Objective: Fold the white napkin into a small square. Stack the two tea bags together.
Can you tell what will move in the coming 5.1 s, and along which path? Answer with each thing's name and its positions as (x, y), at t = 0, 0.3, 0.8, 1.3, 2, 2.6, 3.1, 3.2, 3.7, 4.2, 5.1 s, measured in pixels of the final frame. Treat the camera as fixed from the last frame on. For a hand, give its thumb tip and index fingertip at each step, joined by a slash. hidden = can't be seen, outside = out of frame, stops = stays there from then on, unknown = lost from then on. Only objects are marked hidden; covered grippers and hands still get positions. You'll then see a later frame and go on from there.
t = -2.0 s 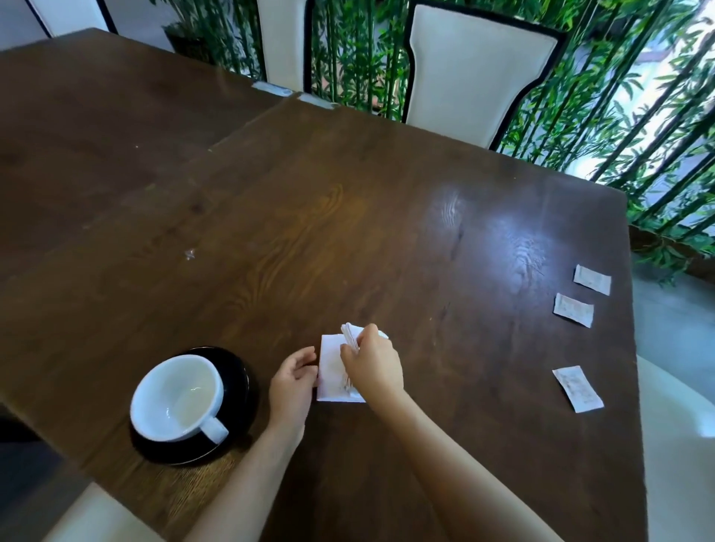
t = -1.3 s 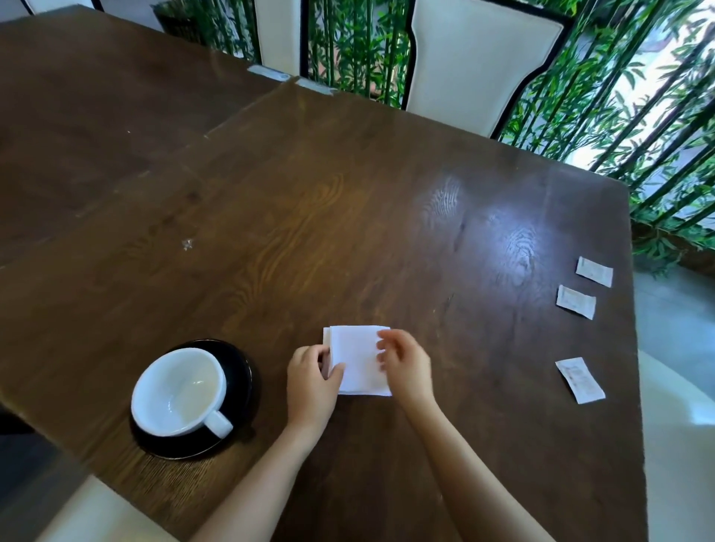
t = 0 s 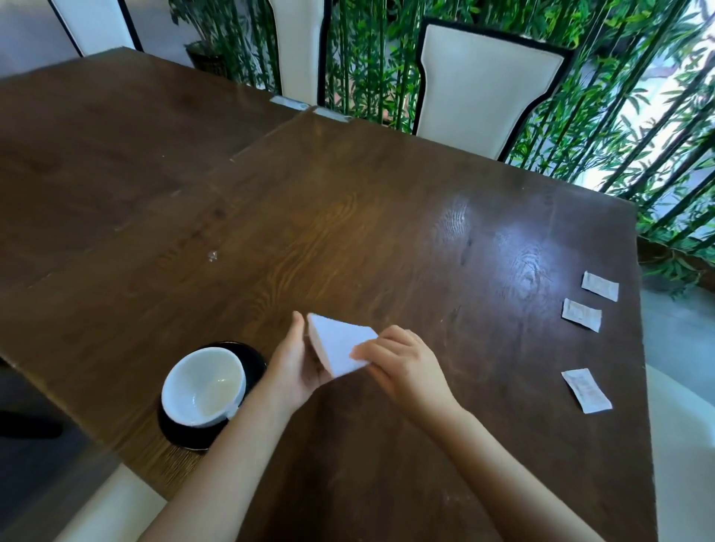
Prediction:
white napkin: (338, 343) (352, 371) (354, 394) (330, 456) (326, 467) stops
white and brown tea bag packet: (587, 390) (587, 390) (587, 390) (587, 390) (587, 390) (587, 390) (587, 390) (587, 390) (579, 390) (594, 352) (585, 312)
left hand: (304, 313)/(341, 329) (333, 348)/(341, 346) (324, 365)/(344, 377) (286, 448)/(286, 449) (297, 469)/(300, 434) (303, 456)/(303, 417) (471, 347)/(469, 327) (500, 346)/(494, 323) (561, 367)/(559, 348) (590, 340)/(585, 340) (578, 305)/(576, 299)
right hand: (365, 358)/(359, 353) (392, 372)/(371, 370) (386, 356)/(382, 389) (332, 406)/(345, 424) (312, 485)/(342, 418) (320, 479)/(344, 413) (496, 357)/(498, 352) (536, 351)/(542, 366) (580, 393)/(603, 383) (597, 352)/(598, 352) (601, 310)/(607, 304)

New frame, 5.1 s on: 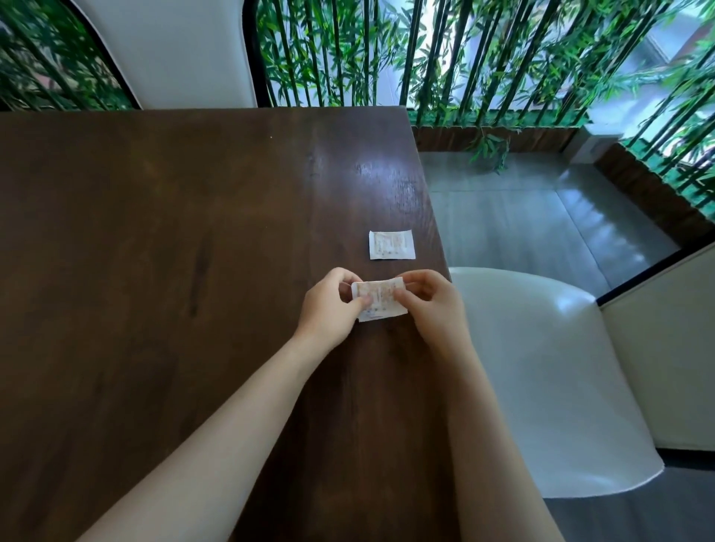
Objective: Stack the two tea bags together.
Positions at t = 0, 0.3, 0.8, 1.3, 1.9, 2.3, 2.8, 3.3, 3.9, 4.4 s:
white and brown tea bag packet: (380, 298) (396, 242) (392, 239) (384, 244) (379, 245) (332, 240) hidden hidden hidden hidden
white and brown tea bag packet: (392, 245) (392, 247) (392, 251) (388, 255) (341, 264) (299, 272) (228, 286) outside hidden outside
left hand: (368, 293)/(362, 287) (385, 238)/(380, 231) (382, 235)/(378, 225) (377, 247)/(364, 213) (389, 255)/(361, 227) (351, 232)/(340, 243) (227, 246)/(269, 266) outside unknown
right hand: (395, 288)/(397, 279) (413, 236)/(414, 227) (415, 228)/(414, 216) (401, 236)/(398, 209) (377, 244)/(376, 221) (394, 216)/(382, 221) (353, 244)/(353, 240) outside unknown

